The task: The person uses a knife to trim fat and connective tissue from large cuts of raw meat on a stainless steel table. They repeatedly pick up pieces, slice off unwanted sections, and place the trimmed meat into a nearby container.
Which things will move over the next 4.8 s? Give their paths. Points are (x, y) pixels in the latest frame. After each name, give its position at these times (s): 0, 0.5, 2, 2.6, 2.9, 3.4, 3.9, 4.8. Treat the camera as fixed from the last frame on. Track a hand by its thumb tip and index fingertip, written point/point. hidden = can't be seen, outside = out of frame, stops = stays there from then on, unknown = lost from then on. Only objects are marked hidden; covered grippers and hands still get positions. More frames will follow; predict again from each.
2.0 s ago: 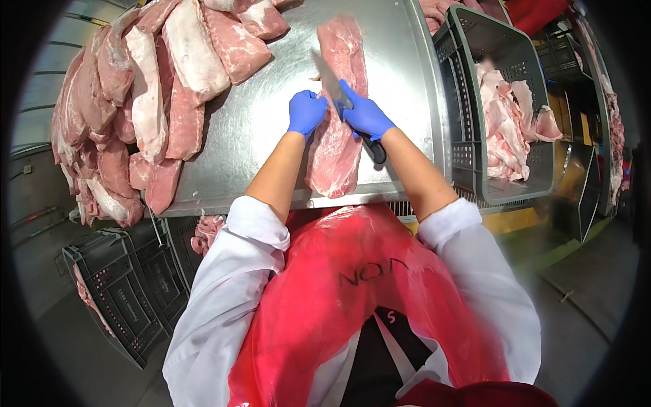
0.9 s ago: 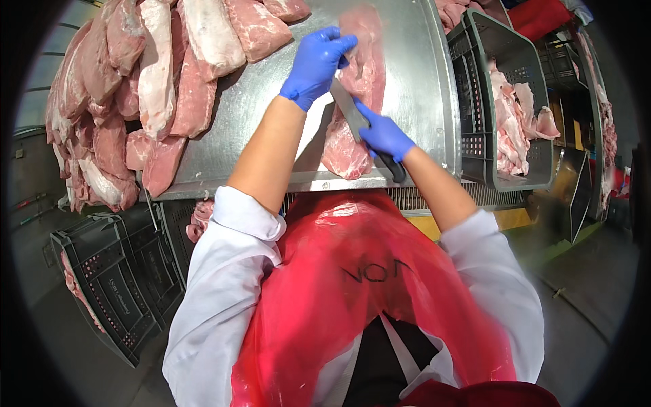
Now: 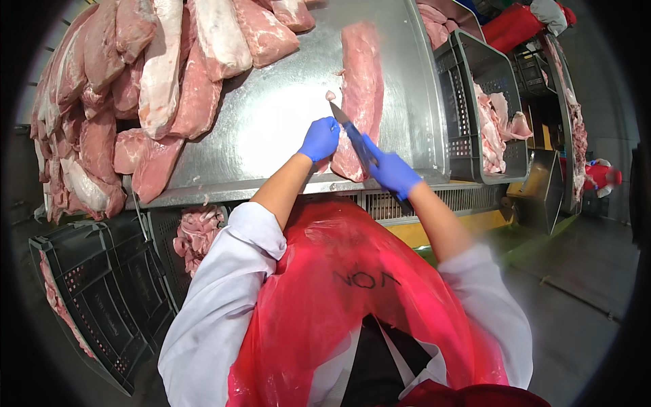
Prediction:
black-handled knife: (364, 153) (372, 188) (339, 110) (286, 108) (314, 149) (308, 160) (360, 127) (452, 194)
long pork loin: (360, 102) (360, 101) (346, 101) (319, 90) (318, 90) (317, 89) (310, 92) (352, 113)
left hand: (338, 125)/(335, 129) (333, 126)/(331, 129) (186, 239)/(177, 233) (262, 142)/(262, 151) (259, 147)/(262, 155) (254, 154)/(253, 160) (277, 150)/(255, 121) (395, 158)/(404, 146)
right hand: (373, 167)/(366, 136) (374, 194)/(368, 160) (343, 119)/(338, 89) (295, 122)/(282, 91) (322, 151)/(295, 132) (314, 163)/(292, 145) (367, 143)/(364, 111) (446, 208)/(463, 184)

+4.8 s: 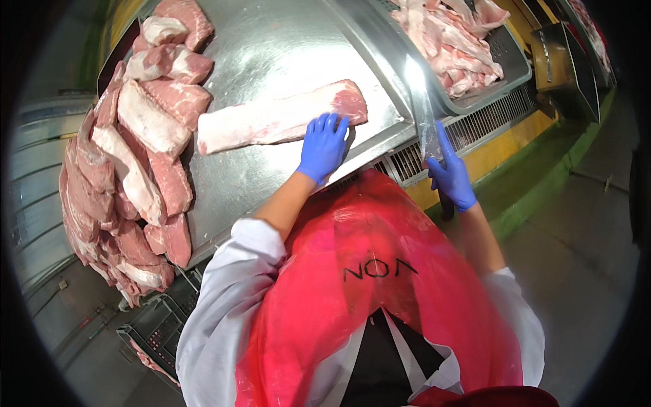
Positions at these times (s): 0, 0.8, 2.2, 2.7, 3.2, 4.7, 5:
black-handled knife: (430, 142) (404, 119) (322, 95) (336, 139) (322, 136) (251, 155) (242, 166)
long pork loin: (283, 118) (267, 120) (267, 116) (270, 118) (261, 117) stops
long strip of fat and meat: hidden hidden (315, 72) (299, 69) (316, 47) (275, 111) (255, 132)
left hand: (346, 136)/(347, 119) (337, 94)/(322, 86) (304, 70)/(301, 70) (288, 59)/(287, 61) (307, 50)/(302, 55) (344, 83)/(331, 67) (335, 111)/(313, 110)
right hand: (430, 162)/(440, 123) (401, 133)/(404, 97) (322, 104)/(317, 78) (333, 138)/(326, 102) (290, 113)/(290, 105) (252, 168)/(250, 138) (242, 183)/(244, 154)

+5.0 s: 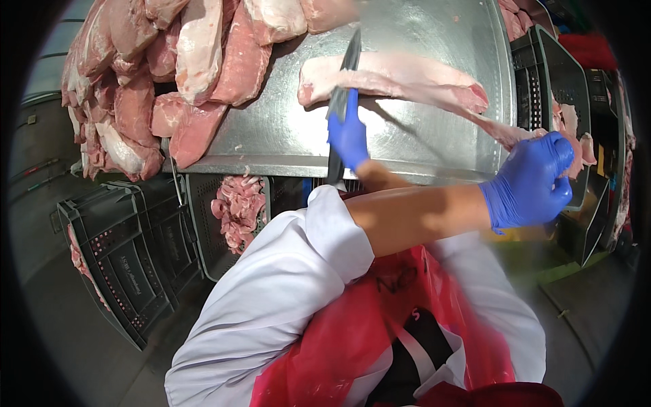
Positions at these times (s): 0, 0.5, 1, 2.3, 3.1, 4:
black-handled knife: (341, 104) (306, 122) (289, 191) (368, 118) (397, 135) (373, 143)
long strip of fat and meat: (470, 112) (453, 115) (479, 67) (300, 147) (261, 63) (291, 145)
left hand: (563, 180)/(563, 171) (584, 219)/(584, 217) unknown
right hand: (331, 120)/(349, 94) (300, 135)/(323, 100) (301, 201)/(275, 165) (385, 123)/(365, 101) (416, 144)/(393, 118) (395, 154)/(369, 127)

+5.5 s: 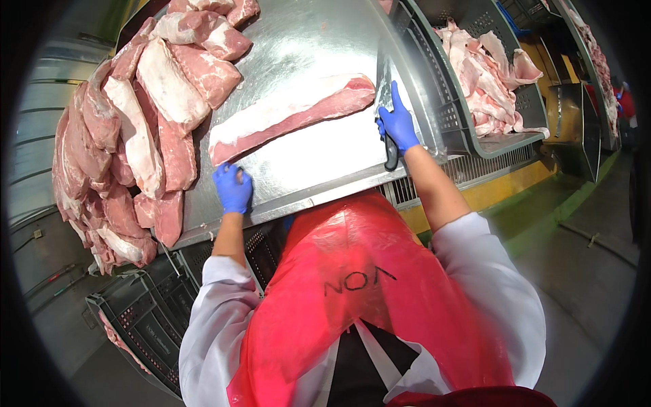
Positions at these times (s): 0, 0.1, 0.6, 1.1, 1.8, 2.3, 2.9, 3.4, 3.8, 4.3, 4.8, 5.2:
black-handled knife: (386, 102) (382, 105) (361, 125) (484, 197) (528, 172) (503, 130) (370, 93) (355, 131) (358, 184) (378, 97) (348, 87) (338, 86)
long pork loin: (291, 114) (291, 114) (291, 114) (299, 112) (288, 114) (307, 114) (313, 114) (299, 120) (299, 120) (312, 110) (308, 115) (302, 110)
left hand: (243, 173)/(239, 170) (223, 195)/(219, 190) (228, 174)/(215, 159) (253, 156)/(242, 129) (251, 158)/(238, 136) (325, 97)/(318, 79) (351, 80)/(349, 79) (308, 98)/(307, 96) (313, 92)/(311, 90) (335, 72)/(332, 75) (338, 64)/(335, 68) (341, 55)/(340, 58)
right hand: (381, 111)/(395, 84) (375, 115)/(391, 90) (354, 134)/(376, 111) (475, 199)/(498, 189) (526, 175)/(545, 163) (496, 150)/(517, 121) (368, 99)/(380, 72) (353, 136)/(367, 105) (360, 205)/(366, 169) (369, 102)/(387, 73) (349, 97)/(351, 69) (339, 94)/(336, 69)

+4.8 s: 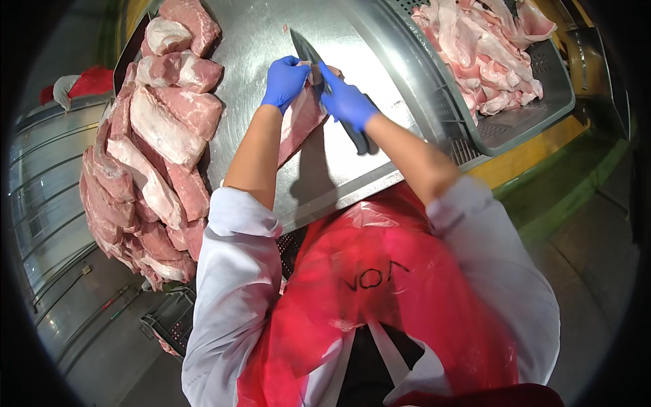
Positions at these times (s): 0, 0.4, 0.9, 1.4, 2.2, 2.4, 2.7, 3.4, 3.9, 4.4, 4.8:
black-handled knife: (325, 90) (314, 92) (323, 141) (297, 125) (288, 180) (272, 169) (261, 169) (268, 211) (230, 188) (242, 240) (256, 190)
long pork loin: (295, 127) (288, 123) (275, 129) stops
long strip of fat: hidden (304, 63) (288, 70) (280, 74) (240, 123) (228, 135) (209, 159) (166, 258) (159, 282) (143, 297) hidden
left hand: (310, 66)/(309, 70) (308, 57)/(309, 59) (290, 57)/(292, 58) (286, 54)/(285, 58) (231, 50)/(233, 54) (212, 53)/(217, 61) (176, 78)/(186, 87) (101, 234)/(106, 232) (100, 277)/(100, 275) (79, 292)/(75, 288) unknown
right hand: (328, 102)/(325, 68) (316, 101)/(309, 72) (327, 149)/(313, 112) (297, 128)/(286, 96) (282, 169)/(271, 139) (272, 168)/(260, 139) (262, 168)/(246, 141) (255, 199)/(244, 178) (230, 194)/(222, 163) (252, 246)/(231, 226) (272, 202)/(251, 174)

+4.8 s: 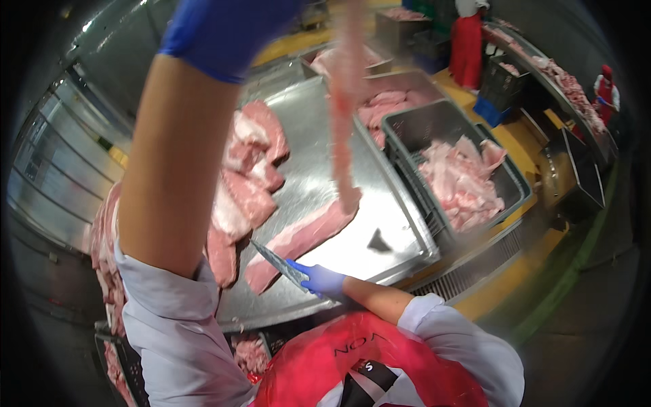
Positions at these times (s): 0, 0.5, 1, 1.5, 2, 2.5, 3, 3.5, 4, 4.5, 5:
black-handled knife: (291, 273) (361, 222) (348, 240) (378, 222) (349, 235) (376, 219) (344, 231) (328, 228) (330, 258) (316, 250) (317, 283)
long pork loin: (303, 236) (298, 242) (305, 251) (320, 242) (311, 245) (318, 246) (314, 251) (307, 254) (303, 260) stops
thin strip of fat: hidden hidden hidden hidden hidden hidden (321, 205) (321, 201) (310, 206) (306, 205) (287, 221)
left hand: outside (281, 257)/(267, 241) (298, 281)/(280, 265) (330, 205)/(326, 206) (283, 201)/(278, 203) (324, 206)/(317, 211) (323, 202)/(317, 208) (322, 196)/(320, 202) (313, 192)/(312, 196) (309, 186)/(310, 188) (287, 181)/(286, 186)
right hand: (302, 284)/(289, 260) (359, 228)/(362, 203) (347, 244)/(347, 222) (379, 230)/(383, 203) (350, 237)/(347, 217) (377, 228)/(377, 203) (346, 236)/(338, 214) (326, 231)/(323, 211) (333, 264)/(325, 240) (317, 255)/(312, 232) (321, 289)/(312, 263)

